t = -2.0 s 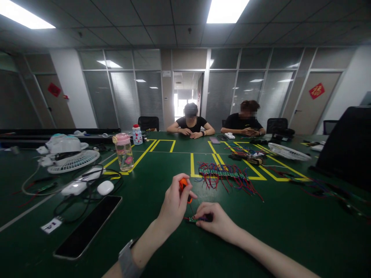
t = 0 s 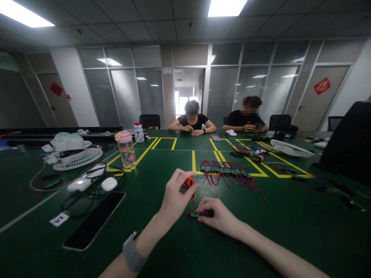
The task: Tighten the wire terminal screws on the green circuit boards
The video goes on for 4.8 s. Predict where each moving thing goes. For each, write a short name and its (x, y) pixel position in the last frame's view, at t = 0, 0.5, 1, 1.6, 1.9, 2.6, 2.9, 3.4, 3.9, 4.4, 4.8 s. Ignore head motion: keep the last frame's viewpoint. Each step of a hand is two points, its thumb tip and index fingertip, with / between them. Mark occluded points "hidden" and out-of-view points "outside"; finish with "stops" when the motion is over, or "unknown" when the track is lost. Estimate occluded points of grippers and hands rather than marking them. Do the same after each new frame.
left hand: (197, 184)/(198, 176) (195, 183)/(200, 176) (190, 179)/(197, 173) (194, 183)/(198, 179) (194, 182)/(197, 178) stops

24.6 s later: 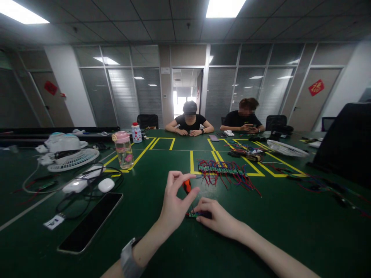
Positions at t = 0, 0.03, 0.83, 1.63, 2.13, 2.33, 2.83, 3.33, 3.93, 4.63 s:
left hand: (192, 184)/(195, 175) (192, 184)/(194, 175) (186, 181)/(193, 171) (186, 180)/(191, 170) (192, 185)/(195, 175) (187, 181)/(193, 171) (189, 182)/(194, 174) (192, 184)/(193, 176) (183, 179)/(188, 167) (193, 185)/(195, 174)

